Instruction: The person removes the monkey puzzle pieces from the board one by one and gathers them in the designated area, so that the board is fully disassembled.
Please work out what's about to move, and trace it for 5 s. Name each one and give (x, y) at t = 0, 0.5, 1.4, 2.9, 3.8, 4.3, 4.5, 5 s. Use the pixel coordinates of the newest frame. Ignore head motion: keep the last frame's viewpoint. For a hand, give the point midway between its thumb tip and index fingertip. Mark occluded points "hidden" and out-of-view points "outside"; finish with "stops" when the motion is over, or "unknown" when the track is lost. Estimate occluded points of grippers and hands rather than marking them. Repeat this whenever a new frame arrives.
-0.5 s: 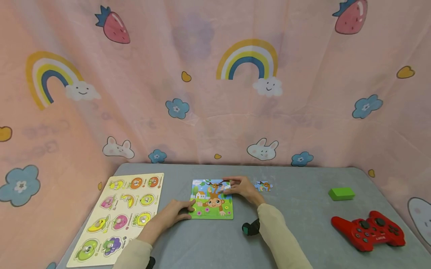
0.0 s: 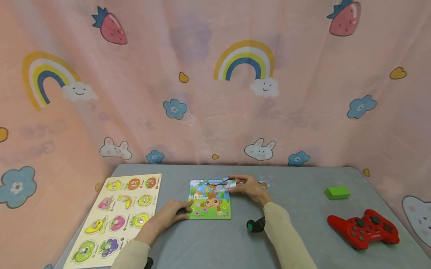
puzzle piece with sky and branch: (230, 184) (243, 183) (274, 183) (279, 185) stops
right hand: (235, 183) (248, 182) (280, 182) (284, 185) (290, 174) (272, 179) (259, 183) (237, 192)

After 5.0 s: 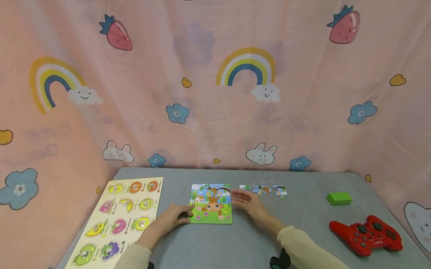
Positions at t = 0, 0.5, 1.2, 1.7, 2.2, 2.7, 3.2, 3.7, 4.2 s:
puzzle piece with white house: (199, 201) (199, 201) (200, 200) (200, 200) (200, 200) (206, 198) (218, 198) (232, 200) (245, 203)
right hand: (238, 195) (216, 200) (209, 201) (209, 201) (207, 200) (214, 197) (228, 198) (241, 200) (254, 202)

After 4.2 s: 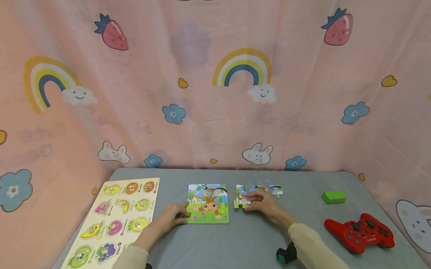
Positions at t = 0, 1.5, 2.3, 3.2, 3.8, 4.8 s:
right hand: (251, 202) (253, 204) (239, 197) (217, 198) (216, 200) (220, 195)

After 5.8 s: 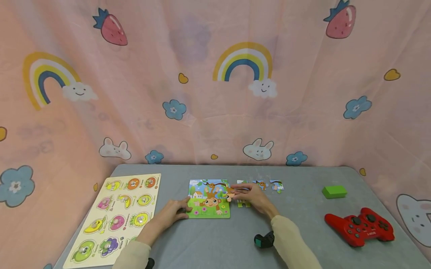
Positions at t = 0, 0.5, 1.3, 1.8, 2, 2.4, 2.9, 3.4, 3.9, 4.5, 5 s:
puzzle piece with monkey face: (231, 195) (239, 196) (259, 198) (266, 201) stops
right hand: (239, 191) (247, 193) (269, 195) (274, 197) (274, 198) (274, 199) (275, 198) (272, 192) (249, 196) (228, 194) (228, 195)

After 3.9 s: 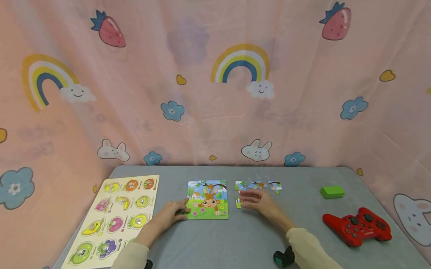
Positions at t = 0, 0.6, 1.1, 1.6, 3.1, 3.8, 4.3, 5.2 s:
puzzle piece with monkey ear and trees: (221, 198) (221, 198) (221, 198) (220, 198) (220, 197) (219, 197) (221, 196) (232, 198)
right hand: (247, 197) (226, 195) (226, 196) (225, 196) (226, 197) (226, 195) (230, 195) (241, 197)

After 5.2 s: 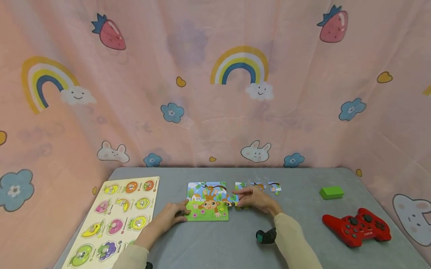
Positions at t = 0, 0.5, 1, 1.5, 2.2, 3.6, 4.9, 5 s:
puzzle piece with monkey ear and trees: (232, 200) (245, 200) (255, 200) (267, 201) (279, 200) stops
right hand: (241, 198) (253, 198) (265, 199) (276, 199) (287, 198) (289, 200) (221, 201) (215, 202)

